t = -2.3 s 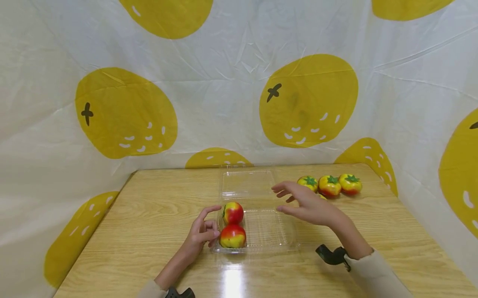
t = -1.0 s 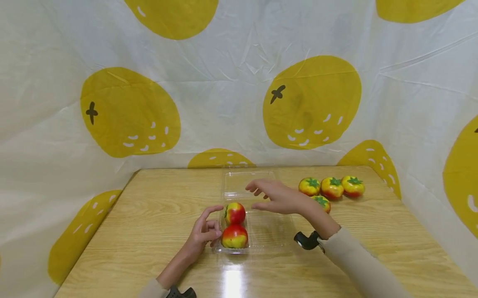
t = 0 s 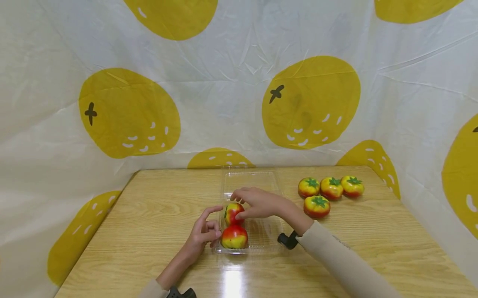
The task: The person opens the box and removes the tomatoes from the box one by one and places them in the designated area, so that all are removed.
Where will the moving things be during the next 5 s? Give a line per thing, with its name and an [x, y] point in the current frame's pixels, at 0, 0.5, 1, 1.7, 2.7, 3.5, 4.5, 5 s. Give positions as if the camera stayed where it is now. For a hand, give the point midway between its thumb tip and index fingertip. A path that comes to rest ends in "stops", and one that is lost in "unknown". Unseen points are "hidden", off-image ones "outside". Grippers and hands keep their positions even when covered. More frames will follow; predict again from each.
red and yellow tomato: [235, 214] [234, 214] [234, 214] [238, 208] [250, 204] [262, 202] [278, 201] [283, 198]
right hand: [238, 211] [236, 215] [236, 215] [241, 209] [253, 205] [267, 203] [285, 199] [291, 198]

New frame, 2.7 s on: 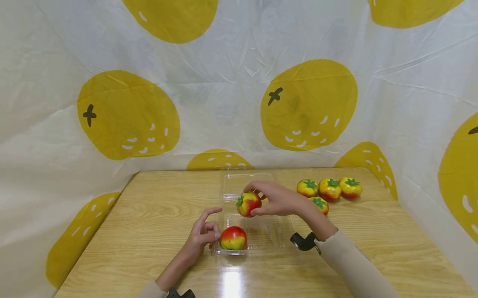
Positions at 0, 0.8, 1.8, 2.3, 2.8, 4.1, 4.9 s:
red and yellow tomato: [249, 204] [260, 203] [277, 201] [281, 199] [285, 196] [296, 192] [304, 188]
right hand: [252, 205] [266, 204] [284, 200] [289, 199] [293, 197] [301, 192] [309, 189]

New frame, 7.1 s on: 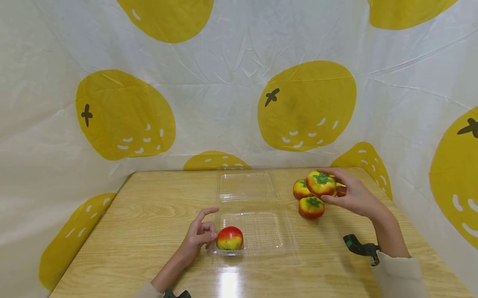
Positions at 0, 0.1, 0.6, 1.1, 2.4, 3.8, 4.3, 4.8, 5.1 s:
red and yellow tomato: [321, 184] [322, 184] [326, 184] [329, 185] [339, 191] [340, 200] [339, 203] [338, 205] [337, 206]
right hand: [324, 186] [325, 186] [330, 185] [334, 185] [343, 190] [346, 201] [347, 204] stops

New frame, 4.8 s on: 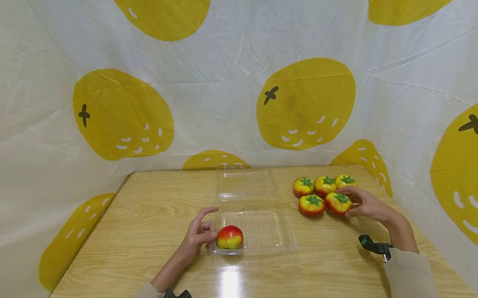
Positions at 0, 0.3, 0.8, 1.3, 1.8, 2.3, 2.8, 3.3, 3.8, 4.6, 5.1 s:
right hand: [346, 205] [346, 205] [345, 206] [345, 205] [344, 203] [345, 203] [345, 203] [345, 203] [346, 202] [349, 197] [347, 191]

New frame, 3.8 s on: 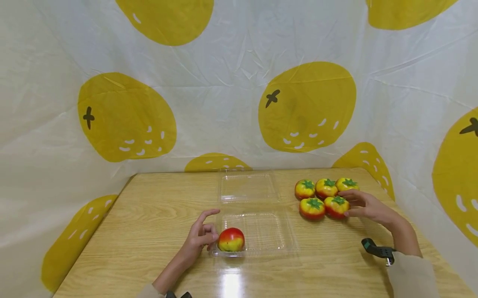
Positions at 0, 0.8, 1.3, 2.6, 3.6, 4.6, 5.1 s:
right hand: [348, 205] [351, 199] [349, 193] [323, 187] [302, 196] [273, 209] [260, 218]

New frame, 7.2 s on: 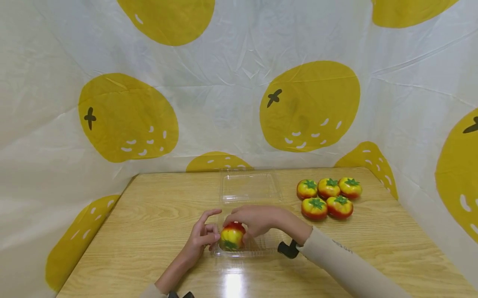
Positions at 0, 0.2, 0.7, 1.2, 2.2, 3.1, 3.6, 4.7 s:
red and yellow tomato: [232, 237] [233, 237] [232, 236] [232, 235] [240, 226] [251, 219] [258, 215] [279, 209]
right hand: [238, 238] [238, 236] [236, 238] [236, 238] [243, 229] [253, 222] [261, 217] [284, 210]

